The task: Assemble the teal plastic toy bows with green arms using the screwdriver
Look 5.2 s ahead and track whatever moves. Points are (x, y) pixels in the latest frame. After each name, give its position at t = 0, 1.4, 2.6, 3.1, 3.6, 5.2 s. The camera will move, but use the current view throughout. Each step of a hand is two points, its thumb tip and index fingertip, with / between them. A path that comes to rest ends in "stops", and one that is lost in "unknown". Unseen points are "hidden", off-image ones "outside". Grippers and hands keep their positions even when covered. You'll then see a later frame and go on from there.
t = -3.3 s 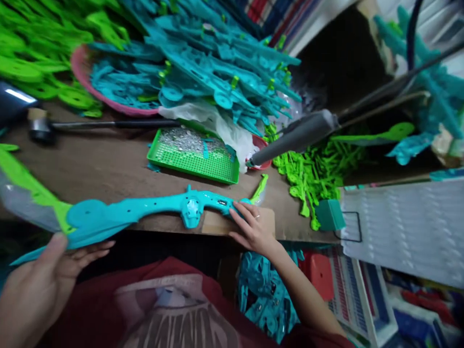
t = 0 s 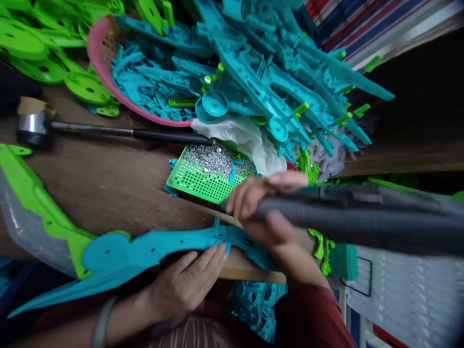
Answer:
teal toy bow with green arms: (218, 239) (219, 240) (228, 249) (225, 259) (226, 264) (216, 248)
gray electric screwdriver: (355, 217) outside (318, 166) (308, 158) (304, 151) (349, 185)
small teal cover piece: (232, 175) (232, 175) (245, 177) (255, 245) (253, 243) hidden
left hand: (212, 278)/(226, 260) (209, 269)/(223, 258) (247, 182)/(237, 181) (255, 240)/(250, 245) (255, 239)/(248, 244) (247, 273)/(251, 251)
right hand: (254, 210)/(257, 181) (254, 329)/(265, 292) (288, 166)/(281, 157) (273, 161)/(275, 157) (269, 159)/(281, 156) (308, 182)/(305, 168)

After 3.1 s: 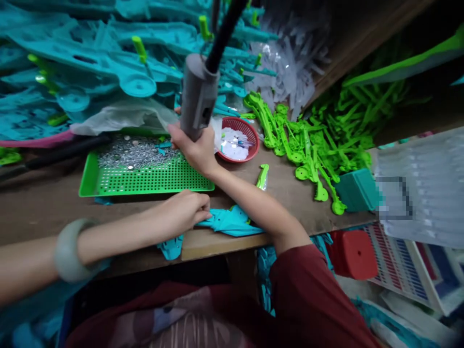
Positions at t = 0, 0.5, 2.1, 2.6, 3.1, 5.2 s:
gray electric screwdriver: (196, 102) (176, 95) (208, 102) (238, 213) (208, 219) (209, 121)
left hand: (210, 212)/(204, 219) (211, 211)/(205, 218) (210, 246)/(213, 224) (214, 248)/(218, 235) (213, 249)/(214, 246) (216, 239)/(223, 221)
right hand: (162, 125)/(174, 121) (156, 126)/(172, 116) (170, 124)/(176, 112) (201, 224)/(201, 189) (168, 234)/(169, 207) (163, 156)/(174, 134)

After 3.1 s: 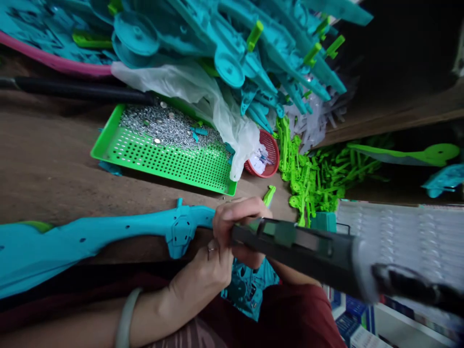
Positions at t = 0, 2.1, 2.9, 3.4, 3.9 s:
gray electric screwdriver: (301, 251) (334, 161) (362, 155) (312, 248) hidden
left hand: (219, 254)/(218, 250) (222, 244)/(233, 228) (237, 257)/(246, 242) (235, 260)/(239, 255) (237, 242)/(237, 240)
right hand: (235, 247)/(229, 214) (258, 166)/(256, 140) (291, 149)/(298, 137) (256, 247)/(270, 221) unknown

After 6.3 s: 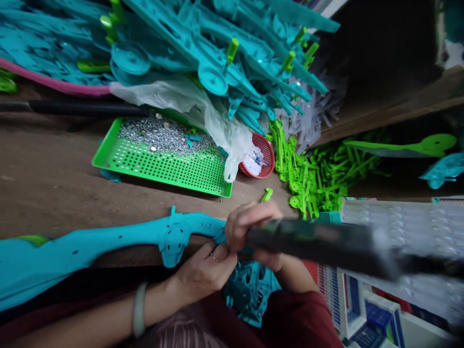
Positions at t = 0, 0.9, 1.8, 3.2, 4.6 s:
gray electric screwdriver: (315, 244) (367, 162) (368, 199) (375, 313) hidden
left hand: (230, 258)/(235, 249) (236, 258)/(243, 243) (239, 253)/(245, 243) (236, 259)/(247, 245) (229, 256)/(249, 251)
right hand: (256, 232)/(248, 202) (291, 158)/(293, 144) (293, 203)/(275, 172) (318, 289)/(328, 265) unknown

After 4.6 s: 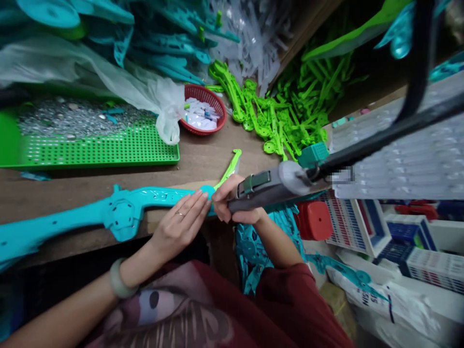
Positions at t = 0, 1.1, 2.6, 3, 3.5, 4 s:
teal toy bow with green arms: (122, 214) (103, 278) (126, 245) (113, 207) (131, 211) (149, 200)
gray electric screwdriver: hidden outside outside outside (243, 97) (179, 33)
left hand: (199, 217)/(213, 205) (206, 261)/(202, 259) (231, 269)/(223, 265) (238, 268)/(235, 272) (58, 228)/(55, 201) (128, 170)/(142, 157)

